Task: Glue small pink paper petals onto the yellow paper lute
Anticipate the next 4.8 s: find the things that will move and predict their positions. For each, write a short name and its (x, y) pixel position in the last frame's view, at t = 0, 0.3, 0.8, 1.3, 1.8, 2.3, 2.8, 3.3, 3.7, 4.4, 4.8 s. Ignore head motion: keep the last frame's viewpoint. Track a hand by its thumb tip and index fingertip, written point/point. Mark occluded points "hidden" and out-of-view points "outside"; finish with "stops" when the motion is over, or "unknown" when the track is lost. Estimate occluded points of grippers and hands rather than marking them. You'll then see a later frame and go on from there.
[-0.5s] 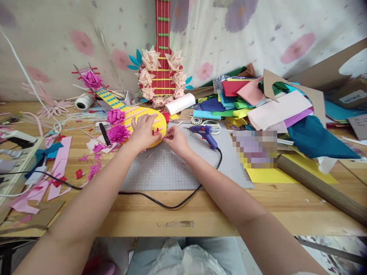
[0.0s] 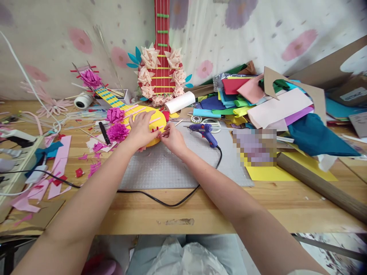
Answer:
left hand: (158, 130)/(156, 113) (157, 127)/(154, 112) (160, 137)/(162, 117) (158, 136)/(165, 120) (175, 136)/(179, 133) (177, 149)/(183, 144) (175, 146)/(177, 139) (182, 144)/(178, 137) (182, 146)/(173, 137) (183, 143)/(172, 138) (181, 143)/(170, 139)
right hand: (161, 136)/(164, 130) (161, 137)/(163, 129) (173, 134)/(176, 127) (188, 143)/(188, 145) (185, 147)/(185, 148) (189, 146)/(187, 147) (180, 147)/(181, 146) (180, 143)/(182, 146) (181, 144)/(183, 141) (182, 142)/(189, 139) (184, 144)/(187, 141)

